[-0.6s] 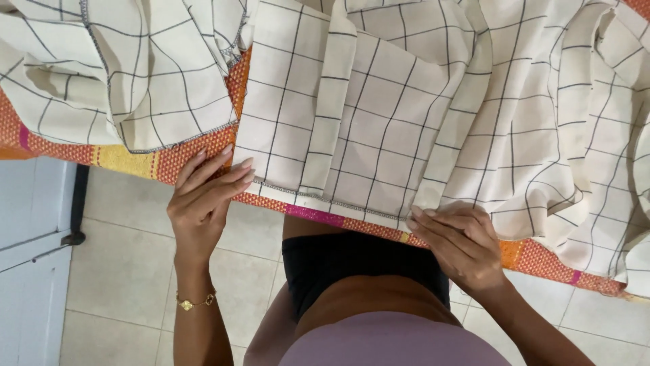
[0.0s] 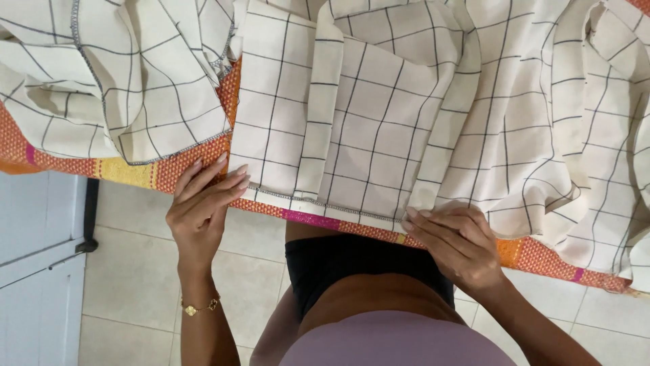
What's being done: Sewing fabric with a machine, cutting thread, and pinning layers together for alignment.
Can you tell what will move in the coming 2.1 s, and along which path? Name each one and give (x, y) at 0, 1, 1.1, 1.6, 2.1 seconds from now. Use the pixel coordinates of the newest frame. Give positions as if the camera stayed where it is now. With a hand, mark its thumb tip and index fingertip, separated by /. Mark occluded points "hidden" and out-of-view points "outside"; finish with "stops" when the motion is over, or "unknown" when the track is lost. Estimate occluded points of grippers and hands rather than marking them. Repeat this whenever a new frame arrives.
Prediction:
white checked fabric bag with straps: (452, 122) (452, 122) (459, 116) (416, 215) (374, 200)
left hand: (233, 182)/(249, 187) (281, 200)/(286, 192) (274, 190)/(298, 186) (97, 277)/(90, 276) outside
right hand: (418, 230)/(404, 226) (513, 243)/(547, 231) (548, 253)/(587, 236) outside (611, 210)/(647, 176)

